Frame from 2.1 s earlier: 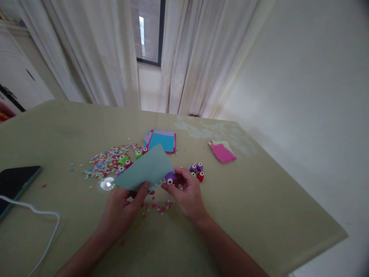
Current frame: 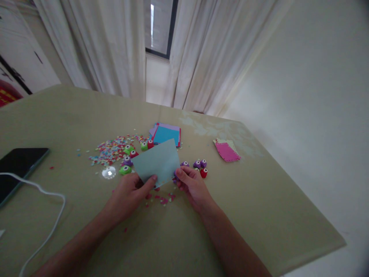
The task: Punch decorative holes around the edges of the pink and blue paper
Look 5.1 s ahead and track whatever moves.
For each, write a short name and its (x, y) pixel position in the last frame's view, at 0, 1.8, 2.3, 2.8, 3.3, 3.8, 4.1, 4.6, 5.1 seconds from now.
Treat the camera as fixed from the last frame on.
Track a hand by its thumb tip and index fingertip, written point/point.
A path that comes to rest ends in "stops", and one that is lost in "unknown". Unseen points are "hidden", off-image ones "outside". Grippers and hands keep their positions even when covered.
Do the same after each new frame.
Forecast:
light blue paper sheet: (157, 162) (77, 132) (112, 138) (137, 145) (152, 154) (157, 156) (157, 156) (159, 157) (161, 161)
green craft punch: (125, 170) (125, 170) (134, 184) (161, 184) (181, 168) (181, 168) (181, 167) (176, 171) (175, 174)
left hand: (157, 177)/(151, 192) (104, 150)/(109, 162) (120, 157)/(115, 175) (144, 163)/(138, 172) (148, 168)/(142, 172) (149, 168)/(146, 177) (151, 168)/(147, 177) stops
right hand: (175, 169)/(175, 177) (159, 182)/(154, 172) (137, 188)/(134, 181) (161, 188)/(159, 181) (176, 170)/(179, 163) (175, 171)/(179, 164) (176, 171)/(180, 164) (170, 176)/(175, 165) (169, 180)/(174, 167)

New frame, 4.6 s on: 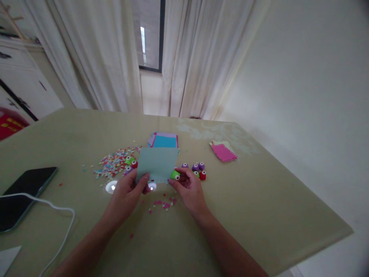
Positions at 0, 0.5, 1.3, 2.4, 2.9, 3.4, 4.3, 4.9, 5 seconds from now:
light blue paper sheet: (157, 164) (160, 168) (161, 168) (162, 169) (162, 170) (162, 170) (165, 170) (162, 171) (160, 167)
green craft punch: (175, 175) (174, 178) (174, 182) (172, 184) (172, 186) (172, 186) (176, 184) (176, 183) (178, 179)
right hand: (169, 181)/(174, 170) (168, 184)/(173, 173) (171, 179)/(172, 182) (170, 179)/(172, 185) (170, 181)/(172, 186) (169, 181)/(168, 181) (167, 187)/(167, 181) (168, 183)/(169, 180) (172, 178)/(173, 176)

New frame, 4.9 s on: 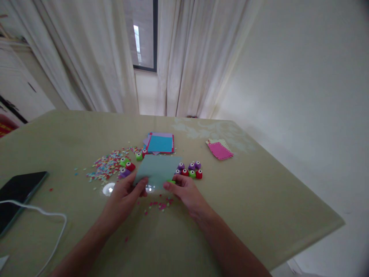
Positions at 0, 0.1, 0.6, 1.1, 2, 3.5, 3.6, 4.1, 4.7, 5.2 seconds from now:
light blue paper sheet: (157, 172) (155, 167) (139, 157) (111, 144) (148, 161) (144, 174) (146, 172) (149, 168) (150, 169) (151, 170)
green craft punch: (171, 183) (174, 179) (163, 192) (162, 190) (161, 186) stops
purple craft punch: (124, 173) (124, 173) (124, 173) (124, 173) (173, 174) (162, 185) (161, 186) (162, 186) (162, 187) (163, 189)
left hand: (148, 179)/(146, 185) (147, 177)/(144, 185) (132, 169)/(130, 181) (112, 160)/(115, 164) (144, 175)/(138, 183) (158, 185)/(157, 187) (158, 186)/(157, 187) (153, 182)/(153, 194) (157, 184)/(154, 194) (157, 185)/(155, 198)
right hand: (163, 184)/(164, 181) (167, 178)/(169, 176) (159, 197)/(156, 184) (132, 187)/(127, 172) (167, 180)/(177, 166) (155, 194)/(165, 182) (156, 194)/(167, 182) (158, 188)/(162, 187) (161, 184)/(160, 188) (160, 186)/(158, 189)

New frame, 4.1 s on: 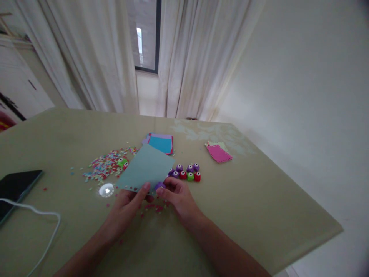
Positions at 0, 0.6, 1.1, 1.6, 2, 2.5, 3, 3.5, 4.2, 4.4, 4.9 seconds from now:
light blue paper sheet: (146, 169) (148, 171) (149, 172) (149, 172) (139, 166) (114, 156) (98, 154) (130, 166) (146, 174) (152, 177) (157, 175)
purple craft punch: (159, 188) (159, 189) (160, 191) (160, 190) (159, 194) (157, 196) (157, 200) stops
red craft punch: hidden hidden hidden hidden hidden hidden (126, 179) (166, 188) (170, 189) (170, 188) (167, 191)
left hand: (150, 183)/(150, 196) (154, 185)/(150, 196) (154, 186)/(151, 201) (155, 186)/(151, 199) (145, 181)/(144, 196) (121, 168)/(124, 186) (112, 165)/(121, 181) (148, 181)/(148, 182) (159, 193)/(158, 204) (160, 195)/(158, 210) (162, 194)/(156, 212)
right hand: (155, 190)/(159, 189) (158, 186)/(157, 190) (157, 188)/(155, 191) (157, 189)/(154, 188) (154, 192)/(157, 190) (149, 199)/(148, 192) (126, 177)/(126, 171) (163, 191)/(165, 183) (158, 199)/(172, 187) (160, 199)/(176, 183) (164, 192)/(164, 193)

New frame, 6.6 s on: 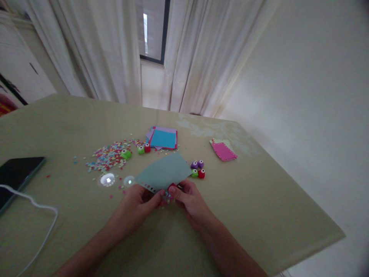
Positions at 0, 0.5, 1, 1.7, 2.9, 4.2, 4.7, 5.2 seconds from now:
light blue paper sheet: (164, 172) (148, 159) (112, 143) (122, 148) (149, 174) (149, 172) (152, 175) (151, 179)
green craft punch: (141, 150) (141, 150) (141, 150) (162, 174) (177, 186) (177, 183) stops
left hand: (167, 191)/(165, 199) (158, 179)/(153, 194) (121, 156)/(125, 156) (137, 162)/(139, 165) (159, 190)/(157, 188) (158, 190)/(155, 184) (163, 188)/(160, 196) (161, 188)/(162, 190)
right hand: (168, 189)/(166, 184) (167, 192)/(169, 192) (154, 177)/(151, 171) (159, 179)/(159, 163) (169, 188)/(170, 179) (162, 196)/(178, 181) (165, 194)/(177, 182) (169, 192)/(173, 182)

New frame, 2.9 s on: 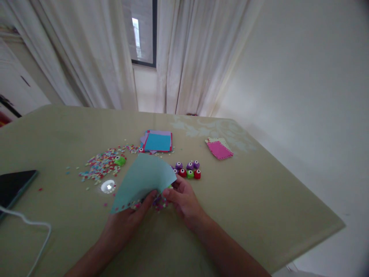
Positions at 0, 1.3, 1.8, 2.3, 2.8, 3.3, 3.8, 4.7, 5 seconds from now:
light blue paper sheet: (144, 178) (143, 177) (145, 180) (145, 184) (150, 176) (150, 177) (150, 177) (112, 160) (110, 160)
green craft punch: (170, 189) (168, 187) (167, 187) (166, 186) (164, 190) (162, 191) (162, 190) (184, 185) (185, 189)
left hand: (153, 194)/(152, 192) (152, 194)/(149, 189) (156, 192)/(154, 201) (155, 193)/(157, 195) (155, 191)/(158, 189) (156, 191)/(160, 187) (155, 190)/(160, 188) (130, 169)/(131, 176) (128, 169)/(129, 175)
right hand: (162, 192)/(165, 182) (156, 200)/(172, 184) (158, 198)/(171, 185) (162, 196)/(167, 185) (165, 189)/(163, 191) (164, 187)/(165, 194) (163, 188)/(162, 191) (181, 181)/(180, 176) (174, 181)/(177, 168)

